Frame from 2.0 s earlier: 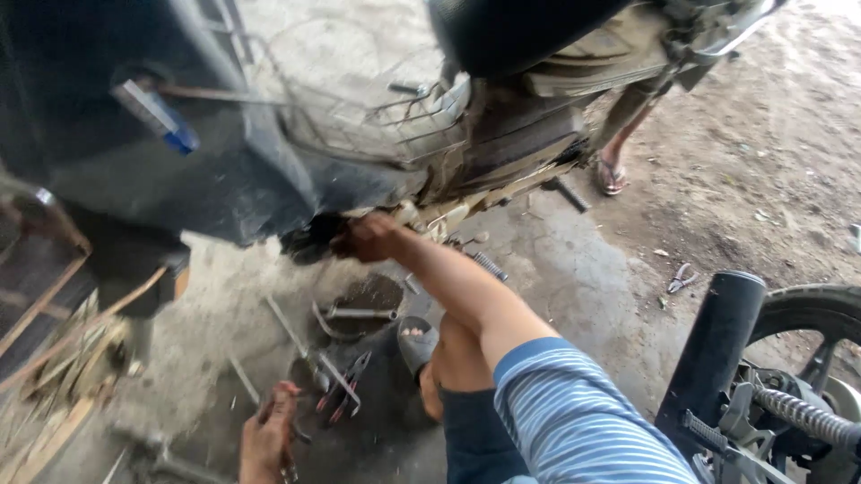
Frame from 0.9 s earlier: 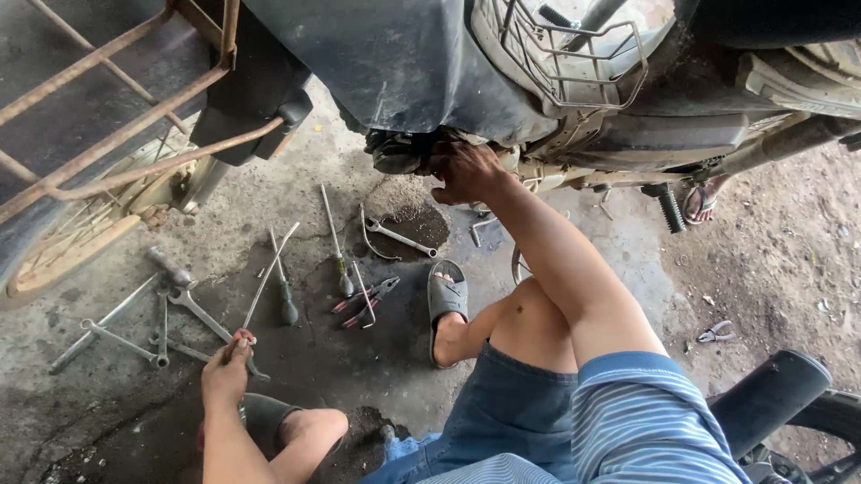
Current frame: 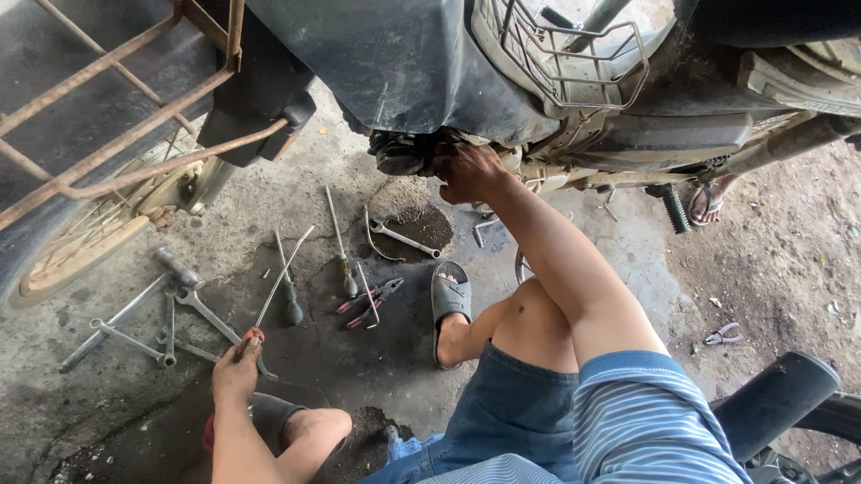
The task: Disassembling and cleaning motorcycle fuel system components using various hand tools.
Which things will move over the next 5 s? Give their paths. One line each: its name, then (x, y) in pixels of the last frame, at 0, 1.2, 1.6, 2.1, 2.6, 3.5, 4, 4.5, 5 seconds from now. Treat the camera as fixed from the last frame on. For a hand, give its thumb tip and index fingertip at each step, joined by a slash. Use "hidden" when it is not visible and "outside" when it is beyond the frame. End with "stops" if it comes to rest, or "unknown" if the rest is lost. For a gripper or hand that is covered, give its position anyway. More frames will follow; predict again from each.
orange air blow gun with long metal nozzle: (254, 335) (259, 333) (262, 333) (262, 332) (263, 332) hidden hidden (345, 316) (304, 290)
right hand: (445, 181)/(441, 173) (443, 178)/(434, 169) (448, 178)/(437, 169) (451, 175)/(439, 169) (456, 175)/(431, 160) (452, 140)/(424, 124) (388, 148)/(391, 137) (407, 135)/(415, 145) (439, 152)/(446, 165)

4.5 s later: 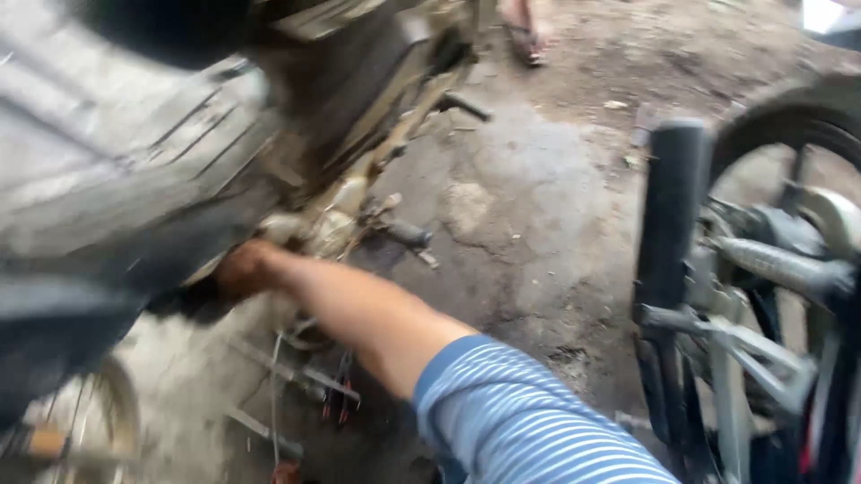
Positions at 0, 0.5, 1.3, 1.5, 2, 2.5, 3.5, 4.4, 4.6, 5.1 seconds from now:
orange air blow gun with long metal nozzle: (282, 471) (269, 453) (277, 425) (273, 428) (272, 424) (259, 439) (274, 428) (278, 418) (283, 415) (288, 414)
left hand: (262, 426)/(274, 423) (266, 450)/(280, 444) (277, 424)/(288, 418) (273, 426)/(284, 420) (273, 420)/(288, 419) (260, 433)/(276, 428) (281, 423)/(292, 419) (281, 413)/(298, 415) (284, 410)/(301, 411) (285, 418)/(300, 414)
right hand: (232, 264)/(247, 262) (254, 262)/(268, 265) (266, 275)/(271, 264) (268, 277)/(276, 265) (273, 273)/(278, 258) (248, 297)/(251, 276) (253, 290)/(262, 285) (265, 293)/(267, 286) (264, 294)/(268, 286) (300, 266)/(282, 262)

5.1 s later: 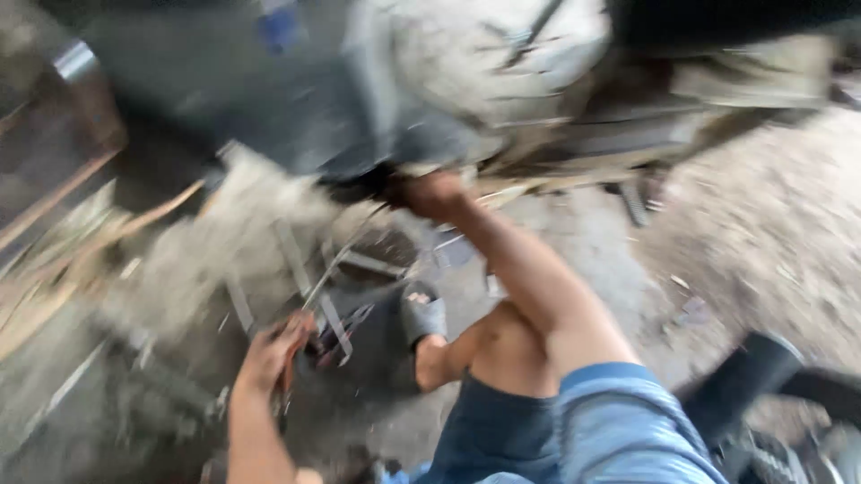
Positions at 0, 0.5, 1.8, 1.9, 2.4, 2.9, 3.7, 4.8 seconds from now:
orange air blow gun with long metal nozzle: (303, 320) (302, 315) (304, 312) (307, 312) (302, 317) (221, 384) (236, 377) (238, 378)
left hand: (300, 322)/(309, 328) (300, 318)/(311, 318) (317, 309)/(319, 315) (317, 309)/(318, 312) (310, 327)/(311, 317) (219, 387)/(216, 395) (229, 391)/(206, 394) (233, 392)/(212, 395)
right hand: (395, 207)/(383, 192) (387, 202)/(377, 175) (381, 201)/(387, 195) (385, 202)/(389, 199) (387, 201)/(395, 201) (376, 192)/(386, 192) (389, 194)/(398, 190) (384, 195)/(393, 193)

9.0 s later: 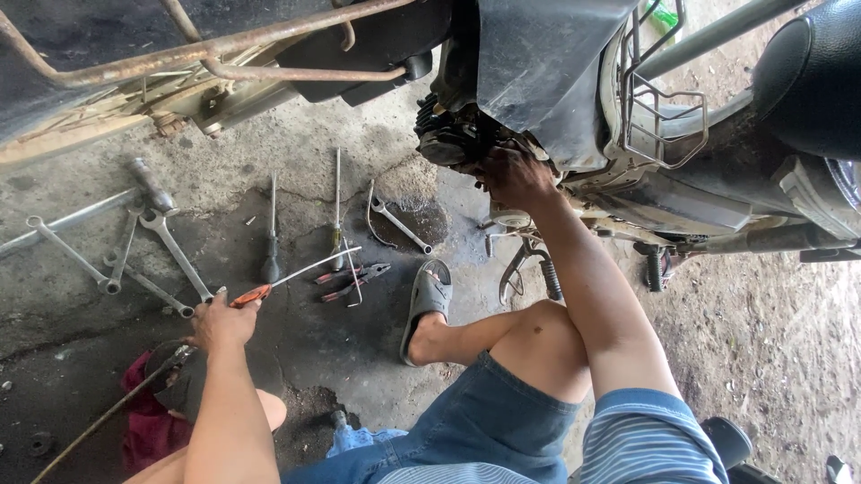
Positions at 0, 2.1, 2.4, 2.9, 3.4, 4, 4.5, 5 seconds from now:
left hand: (257, 299)/(225, 291) (360, 269)/(360, 217) (303, 280)/(267, 238) (283, 299)/(255, 244) (279, 304)/(252, 250) (256, 335)/(236, 266) (253, 357)/(239, 281) (263, 348)/(249, 273)
right hand: (483, 171)/(491, 173) (504, 119)/(496, 111) (482, 173)/(459, 164) (501, 177)/(477, 159) (486, 176)/(471, 164) (487, 180)/(481, 175) (532, 159)/(535, 154) (514, 162)/(525, 162)

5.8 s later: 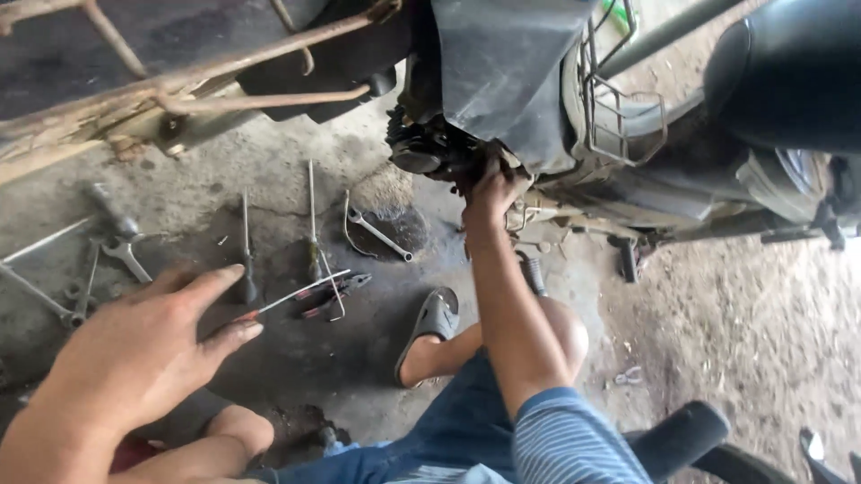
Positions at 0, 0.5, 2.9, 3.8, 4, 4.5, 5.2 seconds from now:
left hand: (258, 327)/(238, 273) (254, 330)/(233, 269) (227, 182)/(219, 135) (238, 342)/(219, 294) (239, 343)/(218, 293) (243, 348)/(219, 298) (235, 355)/(222, 300)
right hand: (482, 164)/(485, 153) (470, 153)/(483, 153) (445, 143)/(441, 143) (460, 159)/(452, 158) (462, 160)/(452, 162) (465, 160)/(456, 162) (470, 160)/(465, 161)

